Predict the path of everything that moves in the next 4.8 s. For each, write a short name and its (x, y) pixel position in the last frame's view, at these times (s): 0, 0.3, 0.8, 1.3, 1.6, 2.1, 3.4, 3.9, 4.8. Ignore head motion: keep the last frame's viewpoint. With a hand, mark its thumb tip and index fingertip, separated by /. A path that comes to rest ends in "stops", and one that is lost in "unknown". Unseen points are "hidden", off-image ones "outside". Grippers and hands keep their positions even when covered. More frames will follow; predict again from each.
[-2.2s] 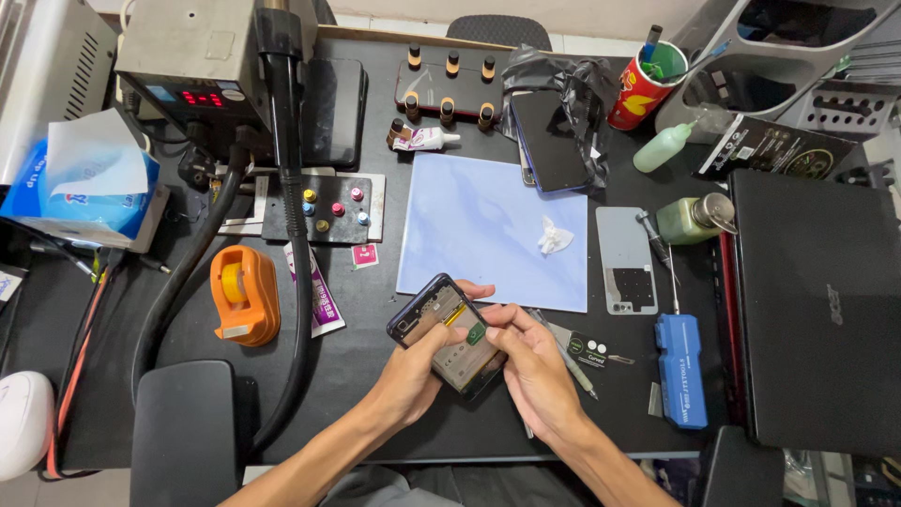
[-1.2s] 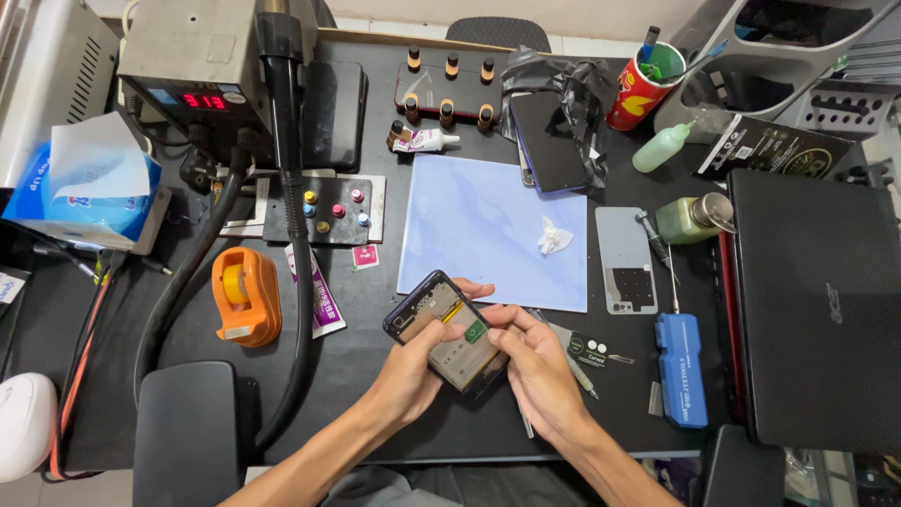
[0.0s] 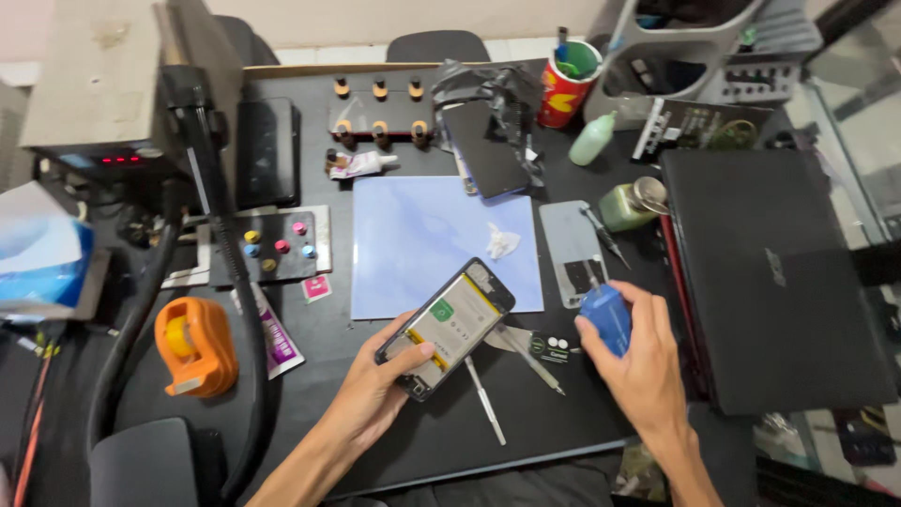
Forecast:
blue electric glue remover tool: (608, 320) (529, 369) (521, 366) (517, 368) (505, 377) (500, 382) (495, 386) (492, 389) (483, 392)
right hand: (582, 322)/(616, 284) (508, 379)/(522, 326) (499, 374)/(514, 334) (495, 374)/(507, 333) (486, 389)/(498, 346) (480, 395)/(493, 351) (475, 399)/(487, 352) (471, 404)/(482, 357) (464, 406)/(474, 359)

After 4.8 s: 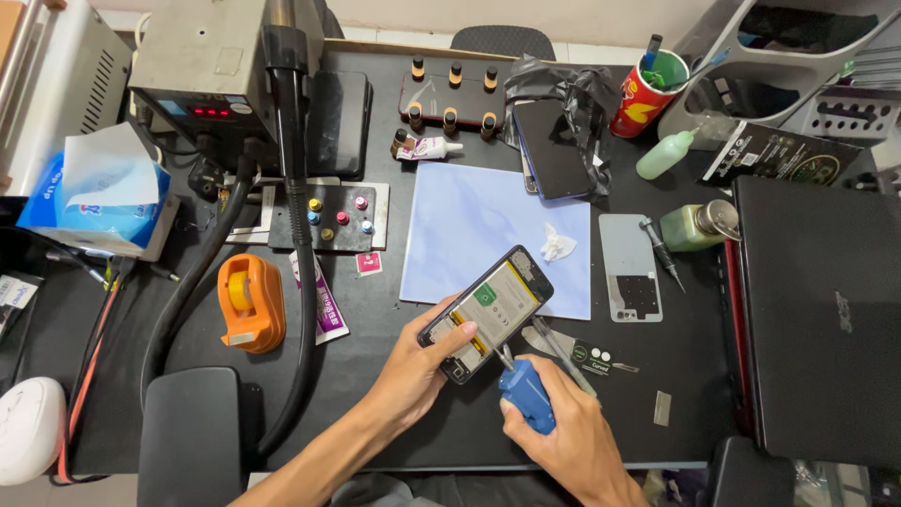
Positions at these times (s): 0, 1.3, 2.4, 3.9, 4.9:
opened smartphone with exposed battery: (486, 313) (482, 309) (480, 305) (485, 312) (451, 354)
blue electric glue remover tool: (527, 394) (522, 400) (516, 402) (527, 392) (654, 366)
left hand: (470, 327)/(482, 299) (465, 324)/(477, 295) (464, 320)/(479, 292) (470, 325)/(482, 295) (453, 313)/(473, 312)
right hand: (507, 405)/(522, 360) (501, 411)/(514, 364) (496, 413)/(508, 371) (506, 401)/(521, 353) (621, 325)/(670, 285)

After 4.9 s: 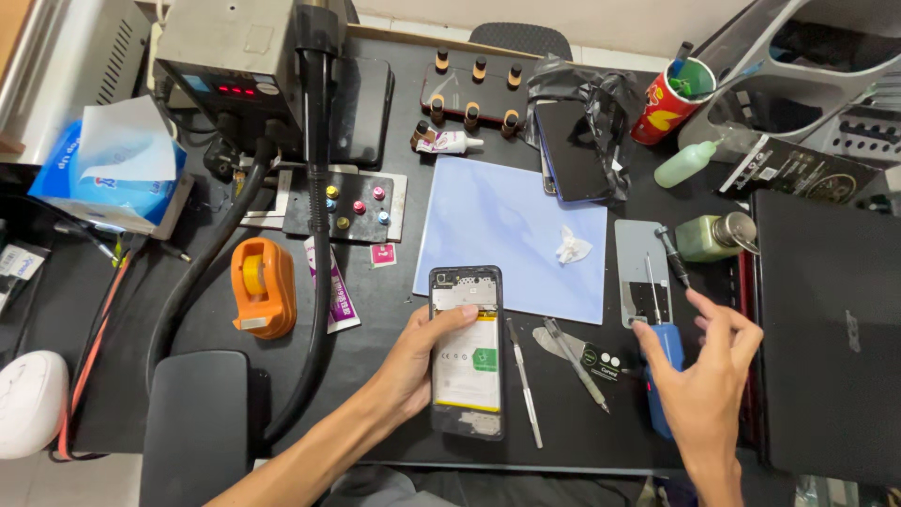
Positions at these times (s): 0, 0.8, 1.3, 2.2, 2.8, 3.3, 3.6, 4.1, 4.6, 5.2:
opened smartphone with exposed battery: (466, 352) (472, 356) (472, 354) (482, 346) (462, 368) (464, 358) (460, 364) (482, 380) (489, 390) (489, 390)
silver craft knife: (525, 387) (525, 387) (525, 387) (525, 387) (525, 387) (525, 387) (525, 387) (614, 374) (585, 378) (582, 384)
left hand: (471, 311)/(489, 311) (480, 339)/(490, 306) (473, 323)/(481, 312) (464, 337)/(492, 324) (415, 291)/(503, 324) (430, 286)/(493, 315) (467, 318)/(474, 319) (479, 348)/(458, 329) (489, 347)/(473, 324) (486, 349)/(483, 325)
right hand: (636, 333)/(688, 296) (505, 314)/(500, 309) (492, 323)/(504, 325) (500, 335)/(524, 331) (540, 304)/(557, 330) (549, 298)/(544, 282) (526, 336)/(550, 316) (566, 354)/(552, 350) (526, 386)/(533, 371) (521, 383)/(528, 376)

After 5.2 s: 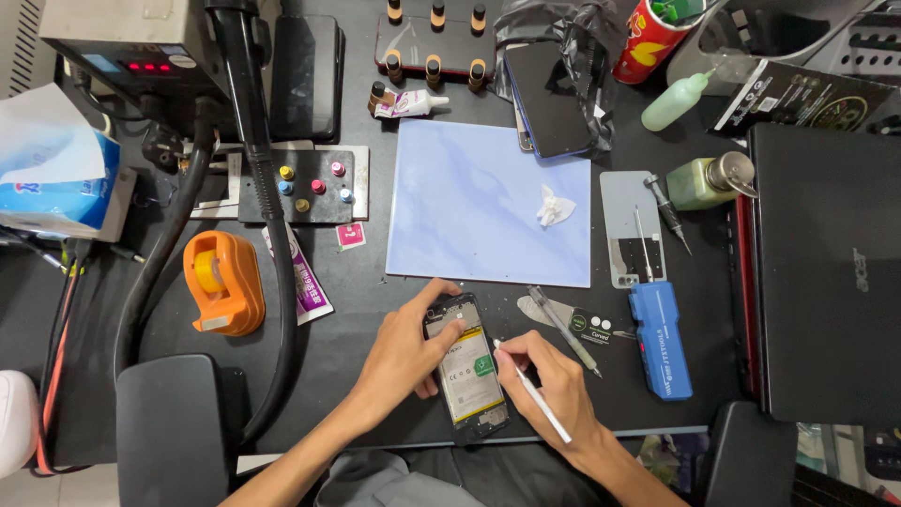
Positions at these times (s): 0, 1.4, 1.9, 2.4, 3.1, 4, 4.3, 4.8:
silver craft knife: (529, 386) (527, 404) (528, 393) (550, 420) (522, 407) (521, 408) (517, 411) (515, 419)
right hand: (500, 356)/(507, 348) (488, 356)/(503, 354) (493, 346)/(504, 340) (528, 376)/(537, 365) (489, 361)/(502, 354) stops

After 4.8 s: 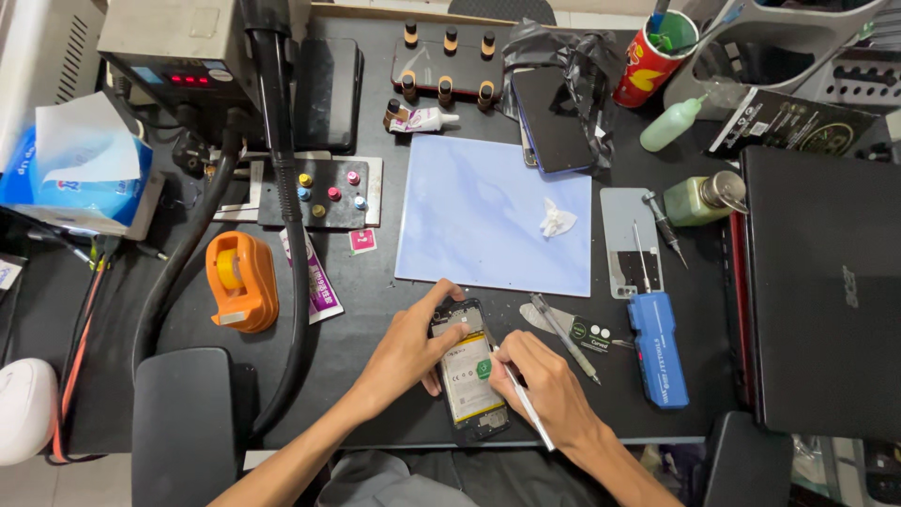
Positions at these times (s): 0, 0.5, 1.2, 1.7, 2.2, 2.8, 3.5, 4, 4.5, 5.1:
silver craft knife: (521, 394) (522, 391) (525, 392) (521, 388) (521, 385) (522, 384) (521, 381) (519, 383) (523, 380) (520, 375)

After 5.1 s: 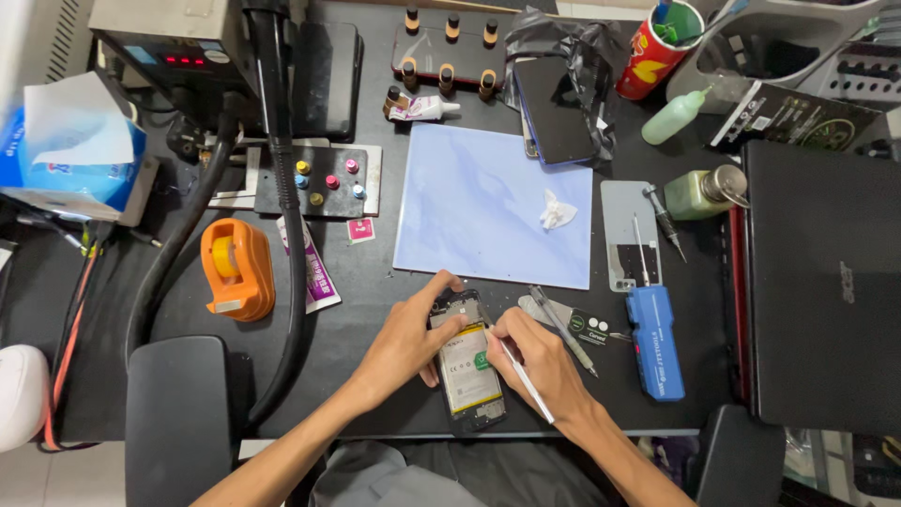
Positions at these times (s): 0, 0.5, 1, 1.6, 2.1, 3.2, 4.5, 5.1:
silver craft knife: (520, 370) (519, 376) (555, 355) (518, 387) (513, 381) stops
left hand: (464, 321)/(458, 293) (464, 319)/(458, 293) (466, 321)/(452, 294) (462, 326)/(443, 285) (465, 329)/(440, 284) (465, 330)/(440, 281) stops
right hand: (489, 342)/(502, 338) (486, 344)/(501, 343) (522, 326)/(527, 316) (493, 360)/(503, 353) (488, 354)/(499, 349) (485, 345)/(499, 339) stops

